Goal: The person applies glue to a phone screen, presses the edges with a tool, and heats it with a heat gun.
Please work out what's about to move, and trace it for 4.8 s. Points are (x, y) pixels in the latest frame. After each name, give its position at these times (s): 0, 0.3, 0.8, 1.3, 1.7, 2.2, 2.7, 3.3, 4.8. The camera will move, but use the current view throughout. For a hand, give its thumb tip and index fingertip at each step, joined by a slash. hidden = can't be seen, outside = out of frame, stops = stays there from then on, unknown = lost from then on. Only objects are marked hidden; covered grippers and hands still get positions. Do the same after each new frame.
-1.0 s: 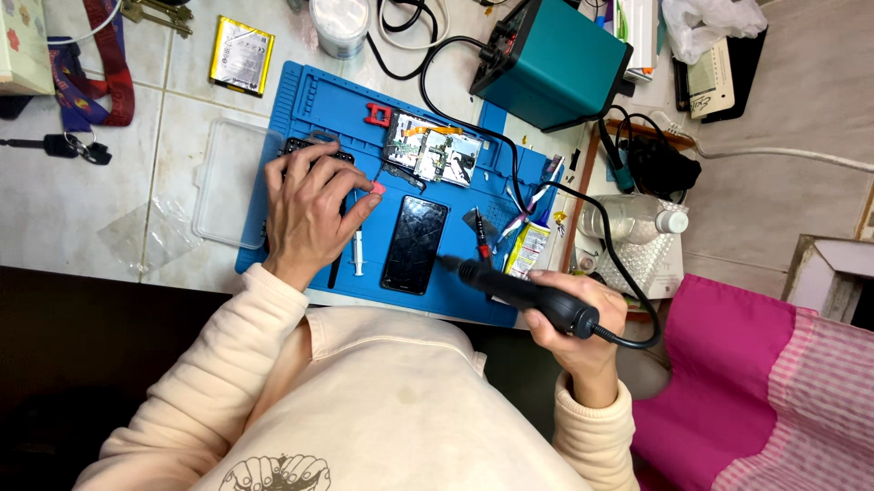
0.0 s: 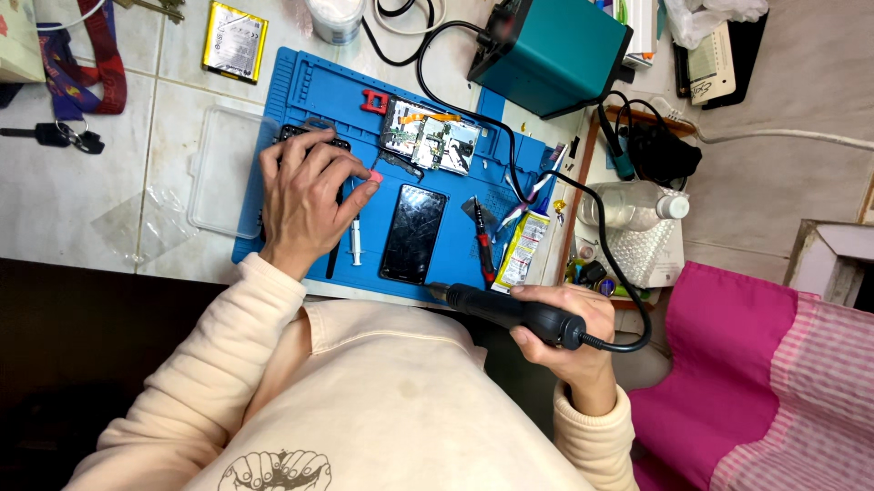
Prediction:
black heat gun handpiece: (509, 312) (498, 312) (473, 304) (463, 286) (472, 268) (478, 260) (469, 277) (479, 239) (587, 156)
left hand: (380, 182)/(363, 178) (381, 181)/(362, 178) (380, 182)/(363, 177) (379, 181)/(362, 177) (378, 179)/(362, 177) (378, 179)/(361, 177) (378, 179)/(362, 176) (378, 179)/(362, 176) (479, 230)/(496, 175)
right hand: (508, 324)/(513, 291) (496, 326)/(500, 291) (470, 322)/(471, 283) (466, 304)/(469, 266) (475, 289)/(480, 250) (480, 282)/(485, 242) (472, 296)/(474, 253) (478, 255)/(489, 218) (658, 255)/(646, 188)

